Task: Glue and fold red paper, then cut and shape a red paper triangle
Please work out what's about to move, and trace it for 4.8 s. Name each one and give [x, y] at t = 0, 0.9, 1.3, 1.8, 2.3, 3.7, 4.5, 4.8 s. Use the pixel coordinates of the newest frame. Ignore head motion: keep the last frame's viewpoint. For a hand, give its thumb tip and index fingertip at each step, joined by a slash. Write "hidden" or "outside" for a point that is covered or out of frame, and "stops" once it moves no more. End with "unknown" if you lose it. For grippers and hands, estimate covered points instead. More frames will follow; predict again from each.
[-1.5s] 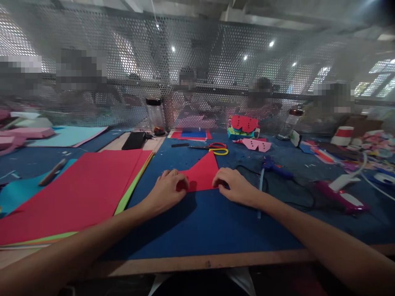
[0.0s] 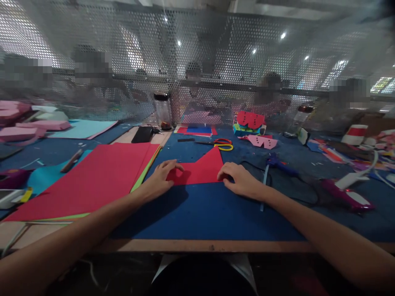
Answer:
folded red paper triangle: [200, 171] [200, 171] [200, 171] [200, 171] [202, 180] [206, 186] stops
left hand: [168, 185]/[182, 172] [177, 177]/[179, 162] [181, 180]/[180, 162] [180, 180]/[186, 164] [174, 161]/[181, 159] [197, 161]/[193, 151] [196, 162]/[192, 151] [195, 164]/[192, 152]
right hand: [227, 180]/[220, 181] [225, 179]/[219, 181] [219, 178]/[217, 164] [222, 173]/[219, 155] [233, 166]/[225, 161] [232, 162]/[225, 162] stops

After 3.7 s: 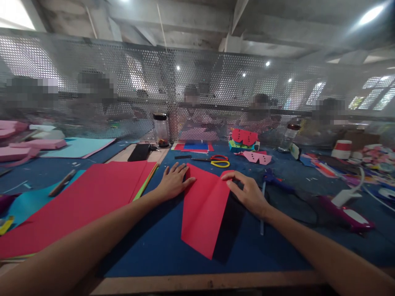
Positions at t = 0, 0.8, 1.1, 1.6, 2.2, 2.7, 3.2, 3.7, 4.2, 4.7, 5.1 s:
folded red paper triangle: [204, 207] [204, 209] [202, 210] [203, 207] [204, 207] [208, 202] [199, 203] [195, 209] [198, 212] stops
left hand: [195, 179]/[191, 168] [194, 181]/[190, 168] [193, 182]/[190, 170] [192, 182]/[190, 169] [191, 182]/[194, 166] [189, 173]/[188, 162] unknown
right hand: [229, 182]/[223, 181] [228, 183]/[222, 182] [227, 183]/[222, 183] [227, 186]/[222, 184] [227, 183]/[222, 182] [231, 179]/[226, 180] [225, 179]/[220, 179] [215, 182]/[213, 184] [218, 181]/[216, 184] stops

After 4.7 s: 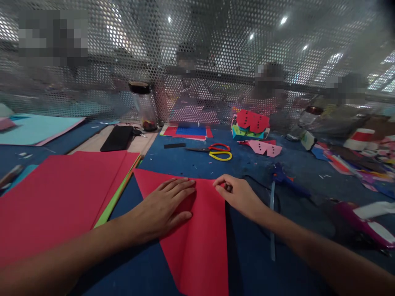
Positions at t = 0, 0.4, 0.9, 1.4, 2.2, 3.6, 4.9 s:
folded red paper triangle: [194, 226] [191, 228] [189, 228] [188, 229] [187, 229] [186, 228] [185, 217]
right hand: [218, 186]/[214, 187] [218, 186]/[214, 186] [219, 187]/[214, 187] [219, 188]/[214, 186] [220, 190]/[215, 190] [218, 196]/[212, 194] [220, 194]/[214, 193]

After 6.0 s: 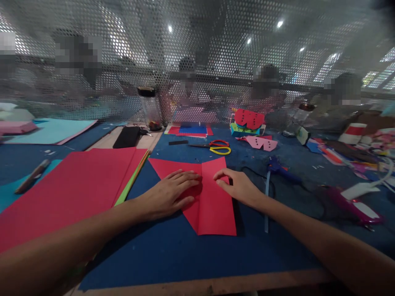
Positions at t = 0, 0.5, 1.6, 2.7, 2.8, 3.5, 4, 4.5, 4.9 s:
folded red paper triangle: [187, 189] [188, 191] [187, 179] [186, 175] [187, 173] [186, 175] stops
left hand: [195, 199]/[203, 184] [195, 200]/[203, 185] [195, 205]/[205, 195] [195, 210]/[207, 200] [195, 210]/[207, 200] [196, 212]/[207, 207] [196, 212]/[208, 212] [195, 212]/[207, 212] [196, 220]/[207, 218]
right hand: [219, 181]/[214, 180] [220, 188]/[214, 189] [220, 191]/[215, 192] [222, 192]/[216, 192] [223, 190]/[217, 190] [224, 196]/[218, 196] [224, 196]/[218, 196] [223, 197]/[219, 194] [227, 206]/[220, 205]

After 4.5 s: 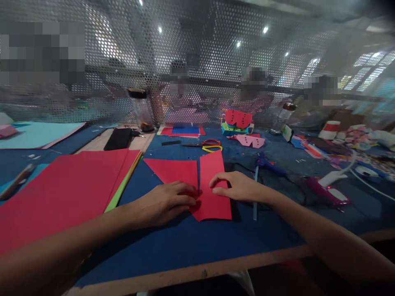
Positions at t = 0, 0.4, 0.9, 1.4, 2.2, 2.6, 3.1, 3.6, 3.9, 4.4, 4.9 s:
folded red paper triangle: [181, 174] [181, 175] [181, 177] [181, 176] [181, 176] [181, 177] [181, 177] [181, 177] [181, 177] [179, 175] [163, 174]
red paper strip: hidden hidden hidden hidden hidden [217, 192] [218, 193] [217, 191] [218, 191] [218, 180] [195, 186]
left hand: [189, 206]/[200, 206] [189, 213]/[200, 211] [189, 222]/[202, 209] [188, 224]/[201, 217] [187, 226]/[203, 218] [185, 231]/[204, 218] [185, 231]/[204, 219] [185, 233]/[205, 220] [184, 233]/[203, 221] [186, 229]/[202, 221] [186, 196]/[188, 196]
right hand: [215, 191]/[211, 189] [218, 199]/[212, 199] [221, 200]/[214, 202] [220, 203]/[213, 201] [221, 207]/[214, 205] [222, 208]/[215, 204] [224, 208]/[216, 206] [223, 209]/[215, 206] [225, 209]/[217, 207] [222, 183]/[217, 181] [198, 194]/[190, 185]

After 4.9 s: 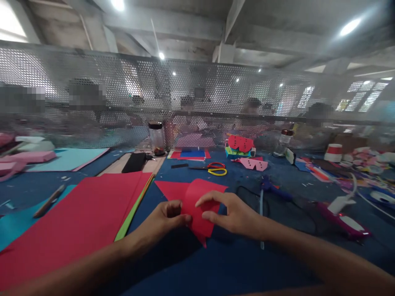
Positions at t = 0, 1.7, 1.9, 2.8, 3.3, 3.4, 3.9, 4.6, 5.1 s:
folded red paper triangle: [175, 195] [185, 197] [185, 197] [185, 198] [187, 196] [188, 196] [187, 195] [170, 174] [173, 170]
red paper strip: [202, 206] [183, 155] [184, 155] [189, 156] stops
left hand: [194, 217]/[195, 217] [187, 226]/[198, 214] [187, 226]/[198, 215] [180, 209]/[187, 207] [181, 212]/[188, 207] [181, 212]/[189, 207] [176, 216]/[189, 207] [154, 169]/[156, 164] [154, 166]/[151, 164]
right hand: [205, 215]/[198, 206] [190, 152]/[192, 152] [194, 154]/[197, 152] [192, 220]/[191, 205] [196, 244]/[192, 220] [197, 243]/[191, 218] [198, 230]/[193, 217] [209, 189]/[209, 175] [199, 208]/[194, 189]

